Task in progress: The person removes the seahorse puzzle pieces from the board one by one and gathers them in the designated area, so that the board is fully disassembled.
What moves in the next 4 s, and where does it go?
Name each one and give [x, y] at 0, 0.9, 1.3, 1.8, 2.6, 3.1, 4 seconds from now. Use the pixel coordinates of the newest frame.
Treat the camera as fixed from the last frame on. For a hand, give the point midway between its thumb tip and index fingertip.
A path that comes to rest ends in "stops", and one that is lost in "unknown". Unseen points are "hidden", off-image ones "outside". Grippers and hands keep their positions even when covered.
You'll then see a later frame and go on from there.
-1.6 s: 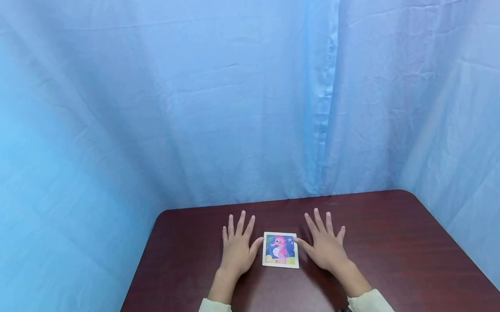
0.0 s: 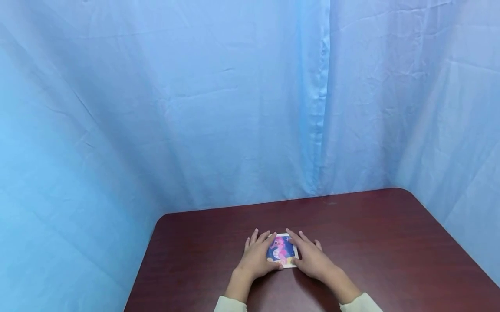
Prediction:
blue corner puzzle piece with star: [288, 241] [288, 241] [288, 241] [290, 241] [289, 240] [289, 238] [301, 237]
right hand: [293, 243] [292, 246] [292, 243] [292, 242] [293, 242] [293, 237] [307, 231]

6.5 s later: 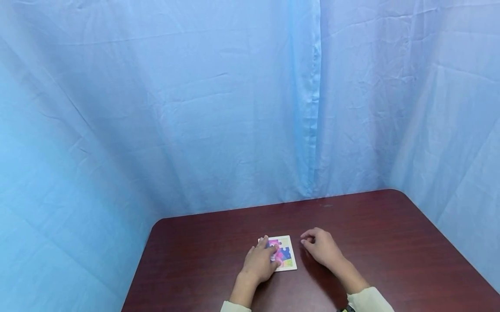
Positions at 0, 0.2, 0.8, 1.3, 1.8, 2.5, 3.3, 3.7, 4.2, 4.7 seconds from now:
blue and pink edge puzzle piece: [285, 253] [285, 253] [285, 253] [286, 253] [286, 252] [286, 253] [292, 249] [299, 250] [312, 251] [324, 250]
right hand: [305, 238] [300, 243] [291, 248] [292, 251] [293, 251] [292, 249] [299, 247] [307, 247] [318, 247] [330, 246]

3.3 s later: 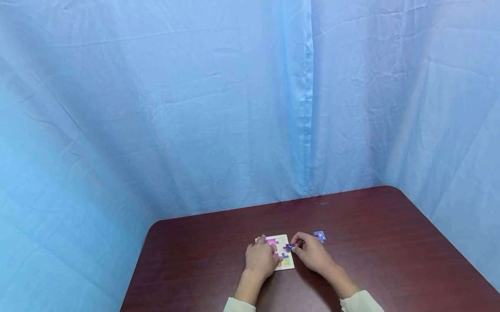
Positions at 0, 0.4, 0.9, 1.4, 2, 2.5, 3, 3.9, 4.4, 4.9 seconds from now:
blue and pink edge puzzle piece: [289, 248] [296, 248] [309, 249] [321, 248] stops
right hand: [296, 245] [303, 245] [315, 245] [327, 244] [328, 242] [327, 241] [328, 244] [314, 246] [299, 252] [290, 256]

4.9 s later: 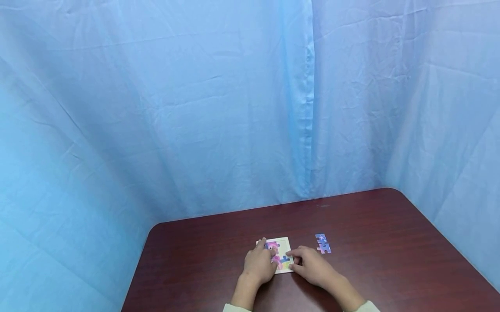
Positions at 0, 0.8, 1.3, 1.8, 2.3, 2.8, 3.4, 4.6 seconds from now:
yellow and blue corner puzzle piece: [287, 263] [286, 263] [286, 262] [296, 263] [309, 261] [323, 259] [328, 260] hidden
right hand: [292, 259] [290, 260] [290, 257] [297, 255] [310, 253] [324, 251] [329, 251] [312, 253]

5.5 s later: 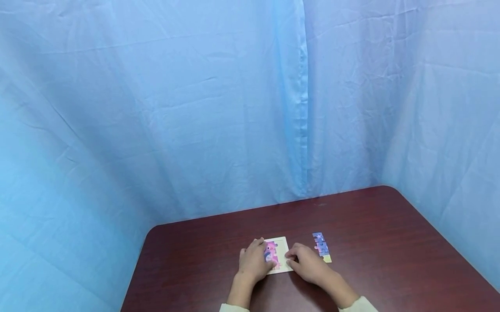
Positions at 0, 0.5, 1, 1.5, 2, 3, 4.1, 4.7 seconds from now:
right hand: [290, 259] [291, 261] [286, 258] [278, 252] [278, 249] stops

